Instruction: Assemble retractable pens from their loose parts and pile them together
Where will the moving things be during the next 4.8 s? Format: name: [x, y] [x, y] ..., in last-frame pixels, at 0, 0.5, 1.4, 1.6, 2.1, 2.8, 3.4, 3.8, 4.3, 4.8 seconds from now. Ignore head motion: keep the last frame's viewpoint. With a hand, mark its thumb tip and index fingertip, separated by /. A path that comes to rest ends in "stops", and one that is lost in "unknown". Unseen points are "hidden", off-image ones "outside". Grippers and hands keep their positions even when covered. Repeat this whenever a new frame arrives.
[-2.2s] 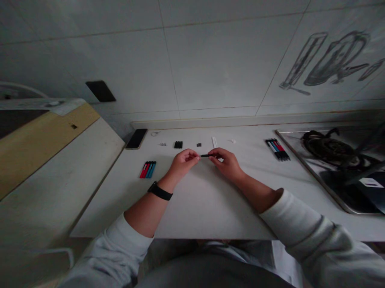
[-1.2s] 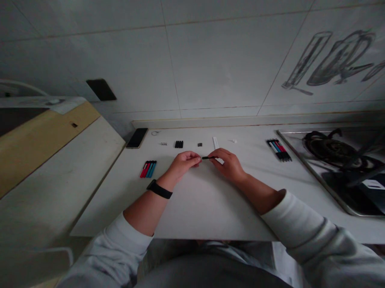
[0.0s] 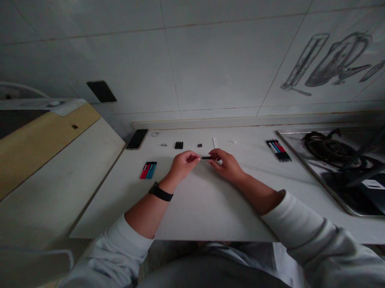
black pen grip section with metal tip: [206, 158] [206, 158] [206, 159] [206, 159] [202, 156] [193, 148] [195, 149] [202, 154] stops
left hand: [201, 159]/[199, 159] [201, 160]/[200, 159] [201, 160]/[200, 160] [201, 160]/[200, 160] [198, 159]/[199, 159] [191, 151]/[192, 152] [193, 153]/[193, 153] [198, 158]/[199, 157] [201, 160]/[202, 159] [202, 160]/[202, 160]
right hand: [210, 161]/[209, 157] [210, 161]/[209, 160] [211, 160]/[209, 160] [211, 159]/[209, 162] [208, 158]/[206, 153] [207, 147]/[203, 146] [209, 145]/[207, 146] [211, 150]/[213, 150] [210, 155]/[211, 155] [223, 144]/[220, 144]

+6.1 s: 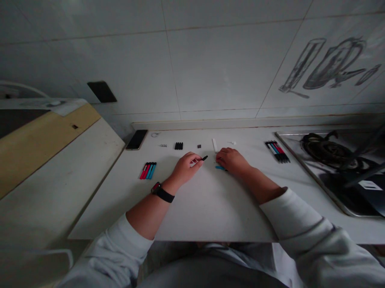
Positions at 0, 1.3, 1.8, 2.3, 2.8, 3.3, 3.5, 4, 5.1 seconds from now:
black pen grip section with metal tip: [204, 158] [202, 158] [202, 159] [205, 162] [204, 160] [198, 153] [199, 153] [200, 155] [203, 161]
light blue pen barrel with black clicker: [220, 168] [220, 168] [220, 168] [220, 168] [220, 168] [220, 168] [223, 154] [223, 153] [216, 161]
thin white ink refill: hidden hidden [211, 159] [211, 161] [212, 158] [208, 150] [208, 150] [209, 153] hidden
left hand: [202, 162]/[201, 161] [198, 161]/[199, 159] [199, 162]/[200, 160] [202, 164]/[202, 163] [201, 162]/[201, 160] [196, 156]/[195, 155] [196, 156]/[196, 154] [197, 157]/[197, 155] [202, 162]/[202, 163]
right hand: [218, 160]/[218, 161] [219, 155]/[216, 157] [215, 158]/[212, 159] [212, 162]/[208, 161] [218, 153]/[215, 145] [220, 168]/[219, 167] [219, 157]/[218, 156] [219, 153]/[219, 153] [213, 162]/[212, 161]

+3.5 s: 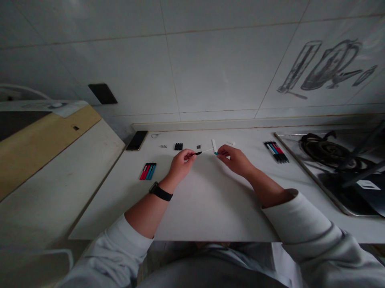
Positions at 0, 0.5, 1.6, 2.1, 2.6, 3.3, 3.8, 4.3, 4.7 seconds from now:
black pen grip section with metal tip: [198, 154] [199, 155] [203, 162] stops
light blue pen barrel with black clicker: [221, 154] [222, 153] [215, 161] stops
left hand: [195, 156]/[195, 155] [196, 158]/[196, 156] [201, 163]/[201, 163] [201, 162]/[200, 167] [202, 164]/[201, 162] [198, 158]/[198, 161] stops
right hand: [218, 157]/[218, 156] [218, 154]/[218, 153] [212, 162]/[211, 161] stops

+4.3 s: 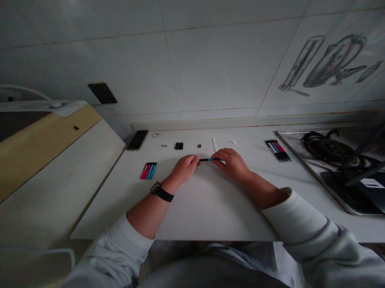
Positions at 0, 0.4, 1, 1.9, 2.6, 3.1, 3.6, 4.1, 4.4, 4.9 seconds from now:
black pen grip section with metal tip: [203, 160] [203, 160] [204, 159] [204, 160] [203, 156] [217, 159] [218, 159] [219, 157] [220, 156] [231, 146]
light blue pen barrel with black clicker: [215, 159] [215, 159] [216, 160] [215, 160] [215, 150] [225, 147] [225, 147] [227, 146] [228, 146] [241, 136]
left hand: [199, 157]/[199, 164] [200, 157]/[200, 163] [201, 160]/[201, 161] [202, 161]/[202, 163] [201, 159]/[201, 159] [205, 162]/[209, 163] stops
right hand: [212, 161]/[211, 160] [213, 160]/[211, 160] [213, 160]/[211, 160] [213, 160]/[211, 160] [218, 150]/[219, 147] [228, 143]/[232, 137] [229, 142]/[233, 138] [231, 141]/[235, 137] [232, 140]/[236, 136] [246, 133]/[250, 129]

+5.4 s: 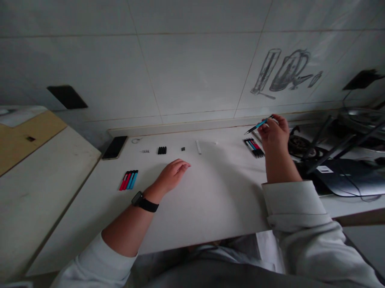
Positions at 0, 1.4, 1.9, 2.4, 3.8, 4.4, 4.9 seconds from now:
black pen grip section with metal tip: [252, 130] [246, 157] hidden hidden hidden hidden hidden
light blue pen barrel with black clicker: [262, 123] [238, 148] [241, 147] [244, 145] stops
right hand: [268, 119]/[274, 117] [241, 141]/[243, 141] unknown

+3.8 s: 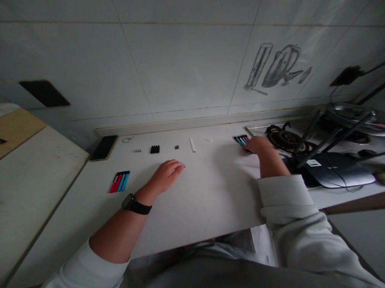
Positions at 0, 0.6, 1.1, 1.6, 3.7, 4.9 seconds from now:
light blue pen barrel with black clicker: [125, 182] [125, 182] [125, 182] [125, 182] [137, 179] [176, 162]
left hand: [183, 167]/[186, 169] [183, 167]/[186, 170] [183, 168]/[186, 170] [184, 168]/[186, 169] [144, 175]/[141, 177] [180, 164]/[179, 161]

